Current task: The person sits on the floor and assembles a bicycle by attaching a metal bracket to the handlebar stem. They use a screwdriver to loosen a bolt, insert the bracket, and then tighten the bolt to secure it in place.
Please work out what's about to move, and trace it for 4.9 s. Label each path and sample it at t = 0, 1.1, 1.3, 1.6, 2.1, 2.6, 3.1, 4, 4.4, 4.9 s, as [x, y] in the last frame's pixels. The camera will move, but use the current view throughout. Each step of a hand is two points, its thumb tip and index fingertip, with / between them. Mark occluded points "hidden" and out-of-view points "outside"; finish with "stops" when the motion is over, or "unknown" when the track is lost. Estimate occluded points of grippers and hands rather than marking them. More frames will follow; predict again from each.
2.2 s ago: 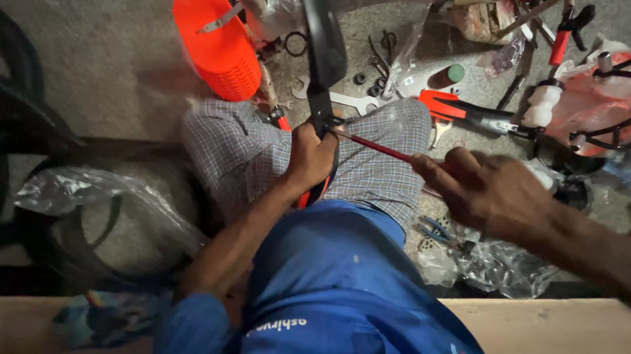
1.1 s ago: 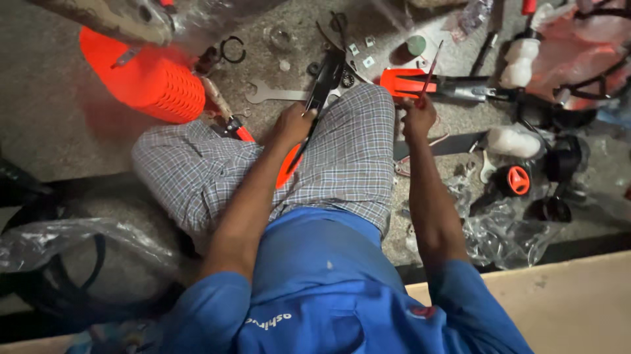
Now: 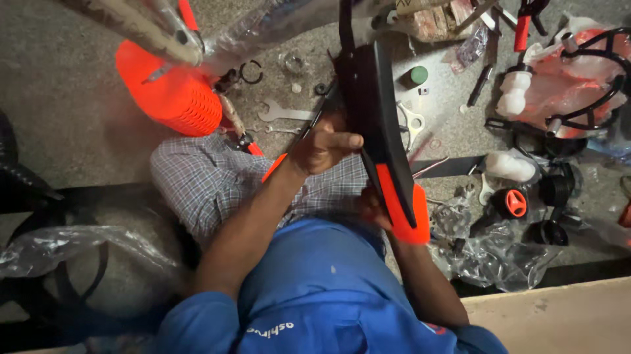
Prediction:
red screwdriver: [418, 150] [343, 129] [348, 153] [339, 169] [344, 171] [344, 169] [339, 152] [324, 163] stops
black and orange mudguard: [383, 133] [243, 142] [231, 134] [224, 127] stops
left hand: [359, 141]/[379, 121] [258, 131]/[250, 121] [256, 127]/[246, 123] [261, 126]/[251, 120] [254, 133]/[248, 112] [256, 132]/[253, 126] [261, 134]/[246, 127] [247, 135]/[243, 117] [248, 136]/[242, 123] [249, 137]/[245, 118]
right hand: [383, 187]/[376, 185] [345, 156]/[350, 126] [368, 186]/[366, 156] [372, 195]/[353, 173] [379, 207]/[365, 170] [380, 190]/[347, 171] [365, 185]/[357, 153] [362, 178]/[324, 168] [370, 176]/[327, 172] [351, 188]/[337, 163]

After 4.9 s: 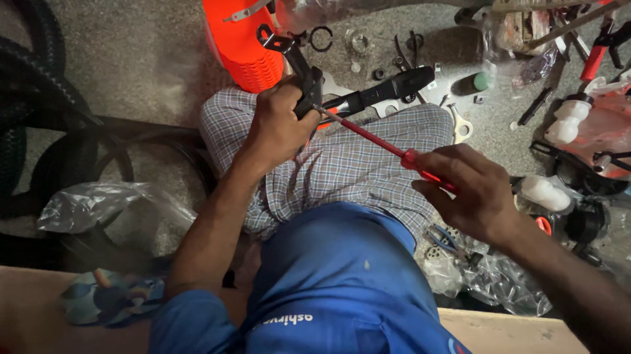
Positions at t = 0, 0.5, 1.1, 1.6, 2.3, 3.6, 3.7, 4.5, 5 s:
red screwdriver: [396, 151] [395, 156] [389, 165] [398, 178] [454, 170] [411, 199] [411, 199] hidden hidden
black and orange mudguard: [309, 90] [309, 93] [311, 96] [332, 105] [389, 95] [342, 89] [342, 90] [344, 97] [338, 86]
clear plastic bag: [498, 280] [498, 280] [498, 280] [498, 280] [498, 280] [498, 280] [498, 280] outside [569, 170]
left hand: [314, 109]/[315, 89] [314, 111]/[318, 86] [316, 113]/[311, 100] [332, 125]/[329, 119] [424, 137]/[436, 108] [345, 99]/[345, 93] [345, 98]/[348, 90] [367, 118]/[371, 107] [387, 118]/[390, 116]
right hand: [415, 185]/[414, 158] [412, 189]/[414, 164] [408, 196]/[406, 167] [408, 215]/[416, 178] [451, 189]/[461, 172] [460, 211]/[465, 212] [486, 229]/[505, 232] [511, 265]/[508, 270] [519, 203]/[518, 202]

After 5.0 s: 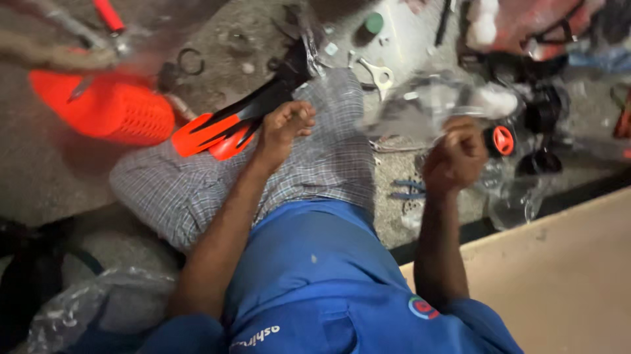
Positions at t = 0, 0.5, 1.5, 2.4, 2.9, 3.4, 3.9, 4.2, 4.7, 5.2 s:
clear plastic bag: [426, 108] [260, 136] [270, 136] [278, 160] [285, 149] [290, 130] [255, 131] [263, 126] [269, 125] [266, 120]
left hand: [304, 110]/[309, 106] [264, 147]/[260, 125] [288, 172]/[277, 173] [272, 178]/[256, 183] [258, 171]/[252, 156] [303, 151]/[309, 140] [266, 134]/[266, 130] [248, 132]/[236, 121] [258, 130]/[251, 128] [247, 123]/[243, 128]
right hand: [448, 143]/[448, 141] [293, 124]/[285, 107] [297, 113]/[294, 96] [327, 168]/[334, 163] [359, 172]/[357, 168] [326, 119]/[321, 111] [288, 141]/[269, 115] [295, 126]/[288, 118] [298, 116]/[290, 116] [306, 104]/[288, 105]

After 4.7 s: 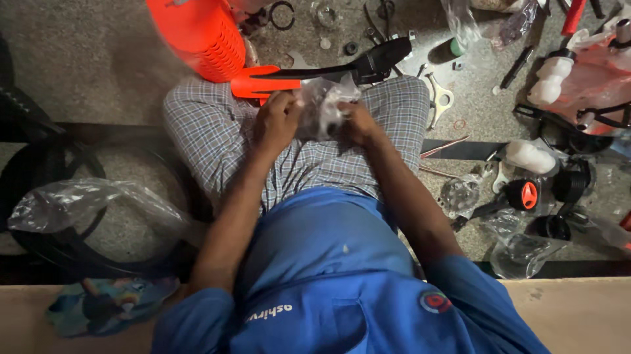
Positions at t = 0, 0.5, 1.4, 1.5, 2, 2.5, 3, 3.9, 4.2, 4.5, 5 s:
clear plastic bag: [323, 106] [329, 101] [319, 101] [319, 104] [297, 112] [332, 98] [185, 62] [22, 262] stops
black brake caliper: hidden hidden hidden hidden hidden hidden [338, 111] [321, 110] [285, 117] [285, 134] [300, 113]
brake caliper with coiled cable: hidden hidden hidden hidden hidden hidden [377, 100] [356, 102] [404, 96] [448, 110] [436, 130]
left hand: [303, 107]/[295, 102] [297, 97]/[292, 101] [329, 110]/[311, 100] [320, 113]/[310, 103] [271, 94]/[265, 101] [290, 111]/[284, 84] [156, 89]/[166, 81] [326, 125]/[324, 91] [284, 97]/[291, 85] [280, 119]/[286, 112] [284, 99]/[295, 95]
right hand: [338, 105]/[330, 102] [354, 95]/[333, 91] [318, 110]/[318, 97] [314, 119]/[316, 103] [308, 118]/[306, 111] [361, 106]/[342, 74] [396, 91]/[375, 76] [366, 90]/[358, 93] [418, 95]/[413, 94] [467, 110]/[459, 108] [436, 124]/[450, 122]

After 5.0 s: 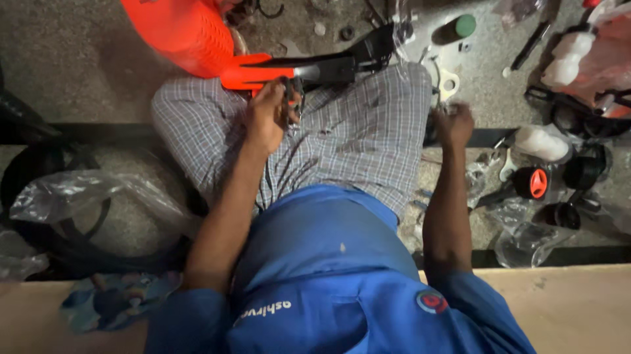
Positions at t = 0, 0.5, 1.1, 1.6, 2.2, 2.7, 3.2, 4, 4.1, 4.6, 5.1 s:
black and orange mudguard: [310, 71] [310, 71] [310, 71] [270, 46] [263, 46] stops
black brake caliper: [292, 100] [306, 103] [304, 100] [254, 114] [273, 114] [273, 106] [277, 111] [325, 147] [325, 142] [329, 135] [313, 145]
brake caliper with coiled cable: [436, 113] [422, 115] stops
small silver wrench: hidden hidden hidden hidden hidden hidden [327, 64] [342, 145] [342, 147] [338, 142] [326, 129]
left hand: [274, 86]/[286, 82] [290, 79]/[309, 83] [284, 76]/[305, 79] [221, 108]/[244, 105] [248, 101]/[272, 96] [286, 110]/[280, 86] [290, 116]/[284, 96] [334, 156]/[334, 146] [335, 152]/[334, 139] [332, 150]/[335, 113] [319, 150]/[315, 128]
right hand: [437, 107]/[452, 104] [430, 79]/[426, 70] [401, 72]/[406, 69] [335, 28]/[341, 4] [312, 89]/[308, 77] [299, 90]/[300, 74] [336, 73]/[333, 70] [353, 143]/[340, 142] [349, 148]/[341, 146] [343, 145]/[341, 153] [341, 137]/[343, 134]

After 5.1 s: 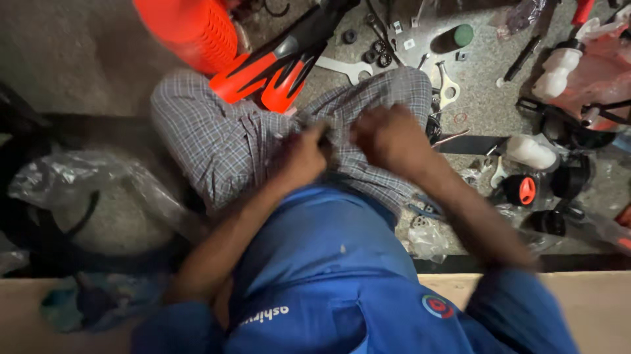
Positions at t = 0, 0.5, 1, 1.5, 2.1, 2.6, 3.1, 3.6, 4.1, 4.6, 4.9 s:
black brake caliper: [325, 146] [310, 123] [314, 126] [316, 123] [316, 133] [316, 122] [295, 104] [296, 94] [311, 108] [313, 100] [329, 114]
small silver wrench: [342, 131] [331, 120] [333, 122] [335, 123] [336, 129] [336, 119] [315, 96] [311, 90] [324, 94] [359, 90] hidden
left hand: [332, 151]/[330, 129] [317, 134]/[309, 107] [321, 138]/[314, 124] [320, 135]/[311, 137] [300, 116]/[313, 141] [289, 107]/[310, 136] [268, 94]/[304, 99] [283, 88]/[303, 93] [294, 99]/[322, 112] [291, 76]/[322, 93] [306, 84]/[340, 103]
right hand: [358, 141]/[360, 137] [325, 130]/[326, 130] [328, 130]/[327, 127] [328, 128]/[329, 124] [326, 130]/[329, 128] [338, 118]/[333, 131] [300, 102]/[292, 99] [305, 100]/[303, 78] [318, 106]/[312, 90] [357, 98]/[358, 93] [348, 116]/[339, 106]

